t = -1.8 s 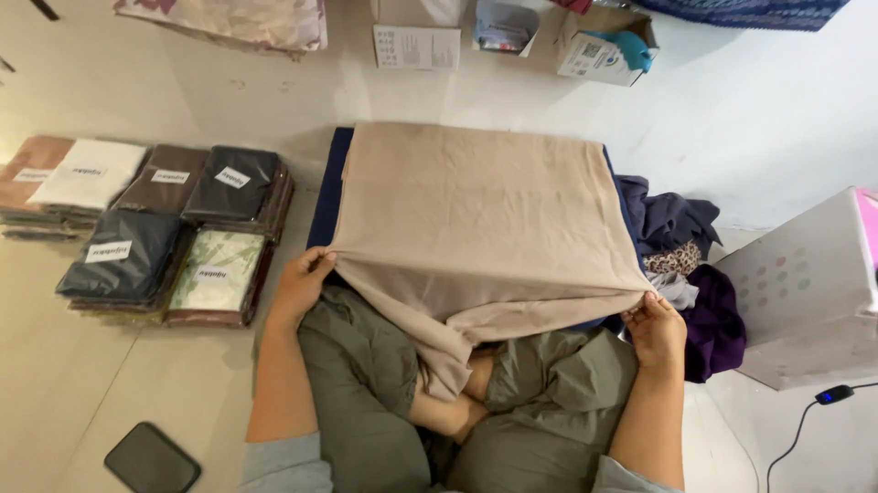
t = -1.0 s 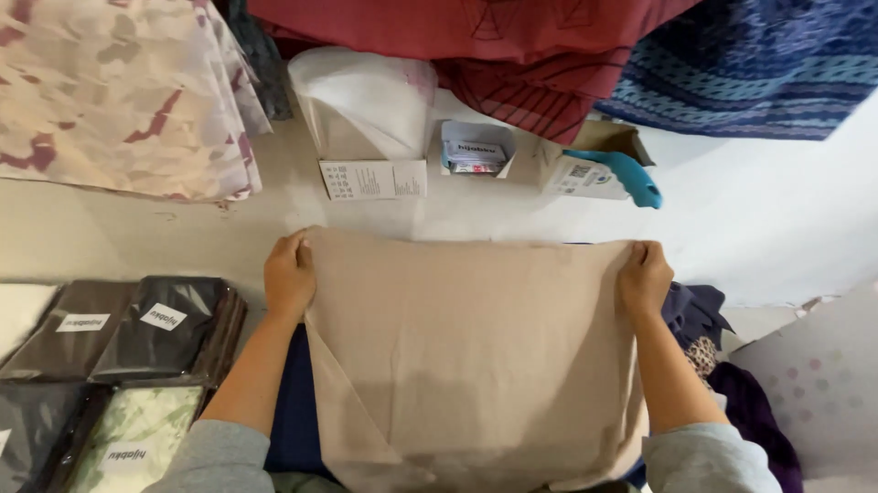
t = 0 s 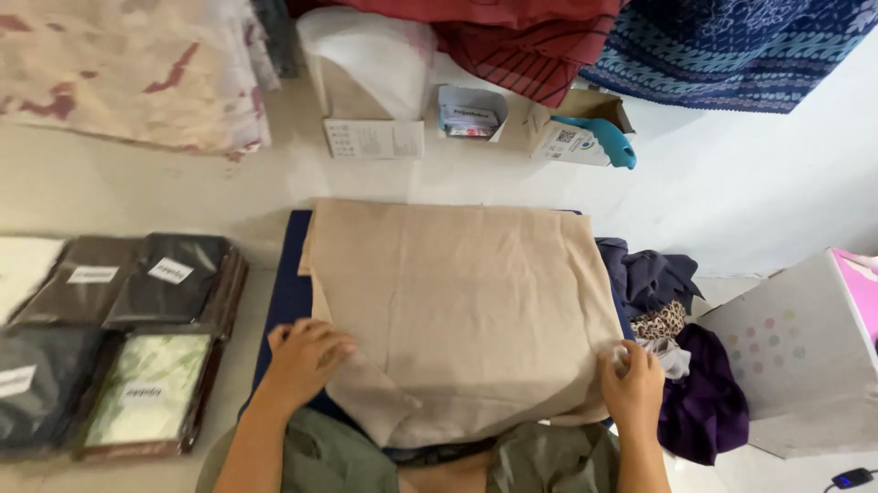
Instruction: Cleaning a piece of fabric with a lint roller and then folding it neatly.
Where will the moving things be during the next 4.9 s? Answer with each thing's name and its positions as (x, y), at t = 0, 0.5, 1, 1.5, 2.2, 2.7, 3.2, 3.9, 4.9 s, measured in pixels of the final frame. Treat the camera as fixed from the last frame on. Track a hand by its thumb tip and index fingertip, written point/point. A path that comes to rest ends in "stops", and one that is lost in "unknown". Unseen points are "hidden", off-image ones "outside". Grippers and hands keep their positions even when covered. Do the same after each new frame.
beige fabric: (460, 318) (455, 345) (449, 316) stops
blue lint roller: (604, 137) (604, 137) (639, 109) (381, 275) (477, 399) (422, 220) (511, 391) (511, 306) (566, 301)
left hand: (351, 351)/(350, 345) (304, 312)/(292, 330) (311, 318)/(304, 315) (313, 323)/(320, 291) (316, 319)/(326, 292) (367, 306)/(359, 280) (366, 307)/(353, 276) (362, 312)/(349, 278) (362, 317)/(347, 283)
right hand: (605, 358)/(624, 346) (628, 207)/(649, 188) (642, 153)/(664, 113) (391, 308)/(393, 278) (490, 452)/(489, 418) (426, 247)/(430, 225) (517, 445)/(526, 404) (516, 348)/(526, 313) (573, 338)/(585, 308)

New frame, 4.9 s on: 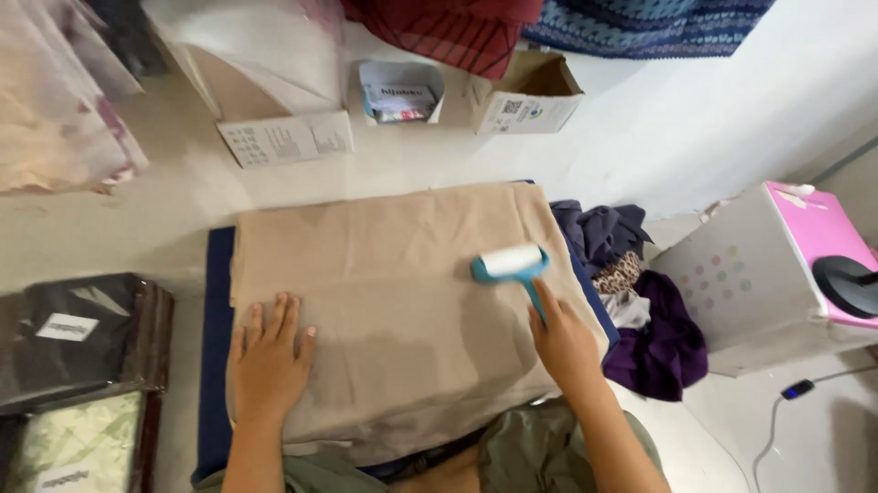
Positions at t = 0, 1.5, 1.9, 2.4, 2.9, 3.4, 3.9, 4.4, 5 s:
beige fabric: (409, 318) (409, 318) (409, 318) (409, 318) (409, 330) (409, 329) (408, 323) (402, 289) (401, 291)
blue lint roller: (520, 274) (343, 336) (604, 299) (566, 67) (547, 98) stops
left hand: (311, 334)/(289, 300) (258, 350)/(249, 322) (271, 345)/(258, 319) (254, 353)/(229, 339) (248, 362)/(220, 369) (229, 393)/(228, 400) (207, 373)/(218, 375) (211, 277)/(215, 280) (301, 365)/(281, 329)
right hand: (531, 313)/(538, 282) (376, 345)/(347, 333) (644, 308)/(620, 292) (582, 131)/(595, 77) (588, 280)/(595, 268) (589, 346)/(606, 331) (595, 322)/(615, 309) (548, 235)/(543, 226) (586, 311)/(598, 290)

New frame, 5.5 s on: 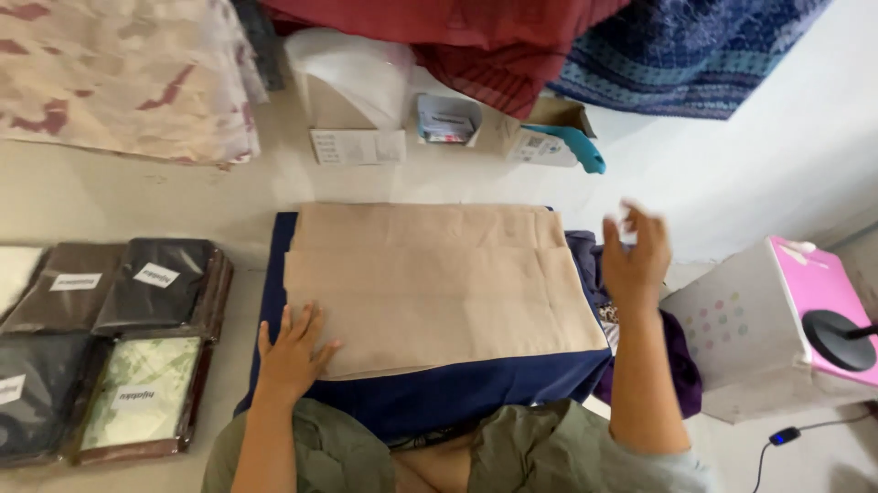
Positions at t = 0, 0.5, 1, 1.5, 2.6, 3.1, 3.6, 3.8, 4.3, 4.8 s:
blue lint roller: (573, 142) (593, 130) (358, 333) (603, 312) (612, 333) (600, 130) (563, 161) stops
left hand: (338, 344)/(321, 313) (332, 338)/(315, 314) (326, 330)/(327, 304) (337, 332)/(329, 305) (337, 332)/(329, 306) (325, 330)/(321, 314) (303, 396)/(304, 389) (297, 369)/(296, 368) (285, 322)/(288, 329) (316, 302)/(310, 302)
right hand: (606, 221)/(621, 203) (605, 169)/(607, 138) (391, 330)/(367, 326) (645, 311)/(613, 304) (652, 330)/(614, 325) (614, 176)/(621, 134) (560, 323)/(556, 303) (523, 386)/(518, 358) (567, 358)/(567, 356) (556, 314)/(560, 311)

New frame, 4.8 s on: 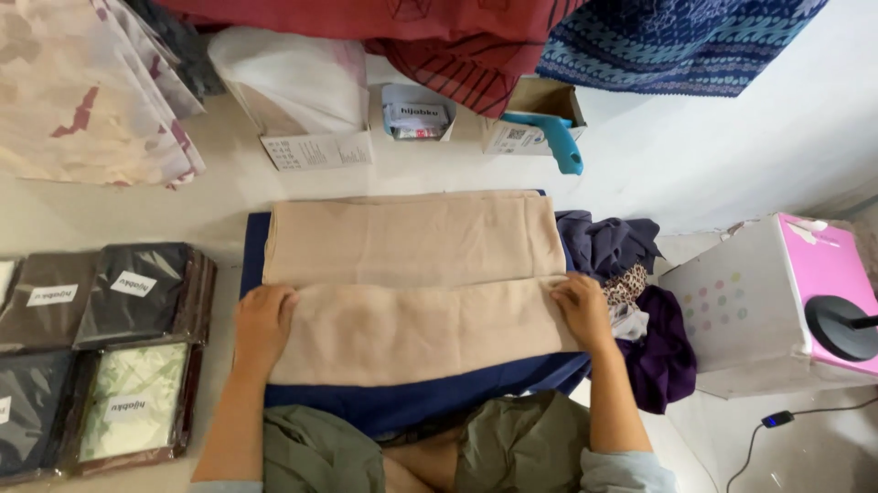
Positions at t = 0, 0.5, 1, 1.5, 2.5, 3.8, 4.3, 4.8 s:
beige fabric: (418, 288) (421, 294) (417, 270) (422, 299) (422, 304) outside (426, 356) (418, 284)
left hand: (299, 296)/(294, 295) (265, 308)/(259, 300) (273, 281)/(274, 275) (259, 306)/(259, 305) (290, 268)/(285, 272) (259, 462)/(255, 462) (249, 235)/(242, 242) (287, 214)/(280, 220)
right hand: (551, 296)/(554, 292) (579, 305)/(582, 299) (564, 283)/(567, 271) (589, 298)/(589, 295) (533, 273)/(533, 270) (619, 428)/(623, 423) (605, 216)/(602, 215) (534, 192)/(544, 197)

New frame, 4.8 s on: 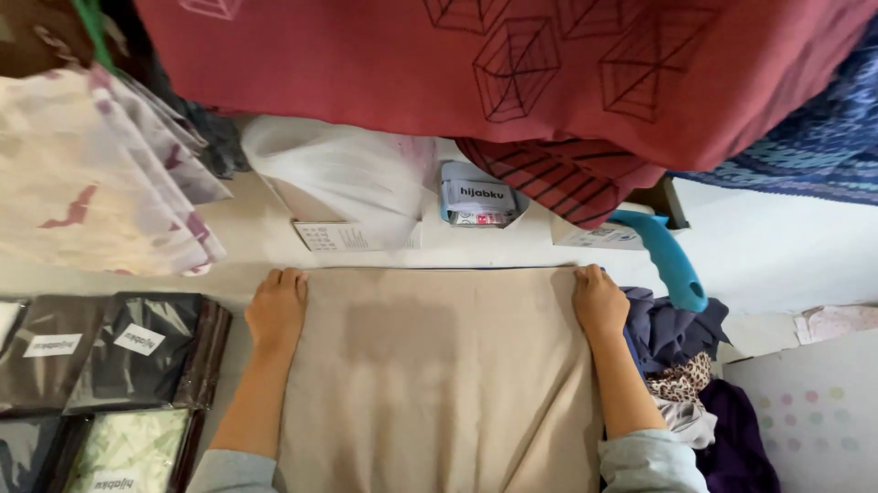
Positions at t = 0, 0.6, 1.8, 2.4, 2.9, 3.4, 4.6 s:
beige fabric: (442, 383) (440, 414) stops
blue lint roller: (661, 246) (661, 246) (661, 246) (532, 349) (298, 342) (437, 475) (452, 419)
left hand: (303, 277)/(295, 282) (248, 469)/outside outside/(237, 481) (260, 421)/(250, 402) (281, 414)/(262, 388) (277, 411)/(262, 390) (326, 403)/(314, 368)
right hand: (578, 274)/(588, 280) (602, 463)/(611, 482) (717, 329)/(729, 328) (575, 417)/(595, 381) (318, 374)/(310, 342) outside/(445, 489) (462, 467)/(467, 428)

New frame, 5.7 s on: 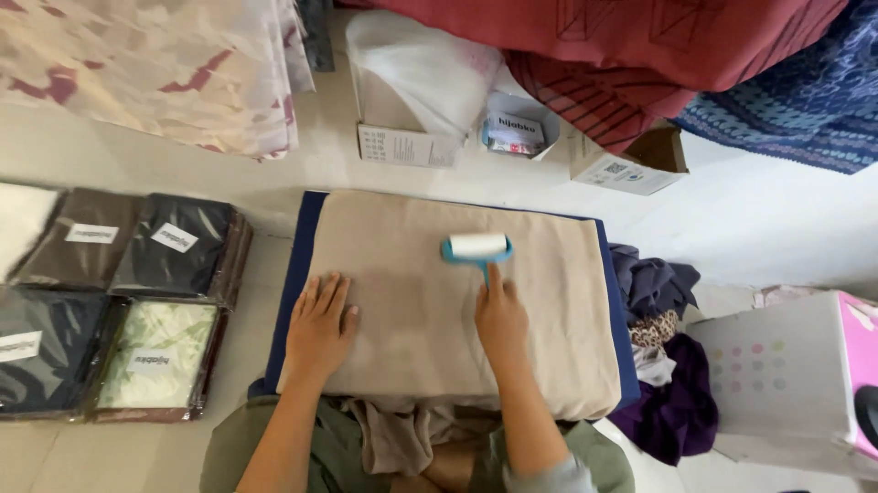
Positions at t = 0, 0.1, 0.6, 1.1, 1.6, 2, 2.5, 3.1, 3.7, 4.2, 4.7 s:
blue lint roller: (483, 257) (474, 224) (525, 411) (515, 228) (572, 425) (575, 251) (608, 391) (603, 242) (365, 364) (623, 361) (734, 172)
left hand: (356, 311)/(347, 281) (353, 312)/(346, 282) (354, 320)/(348, 287) (351, 316)/(342, 285) (351, 318)/(342, 286) (351, 316)/(341, 283) (352, 319)/(340, 287) (352, 317)/(342, 284) (306, 306)/(321, 281) (351, 316)/(352, 295) (301, 309)/(293, 287)
right hand: (486, 290)/(490, 265) (477, 250)/(482, 231) (528, 459)/(534, 425) (519, 252)/(524, 230) (578, 474)/(589, 438) (575, 277)/(586, 256) (608, 438)/(623, 403) (605, 265)/(613, 245) (401, 375)/(377, 365) (657, 374)/(631, 357) (728, 228)/(745, 181)

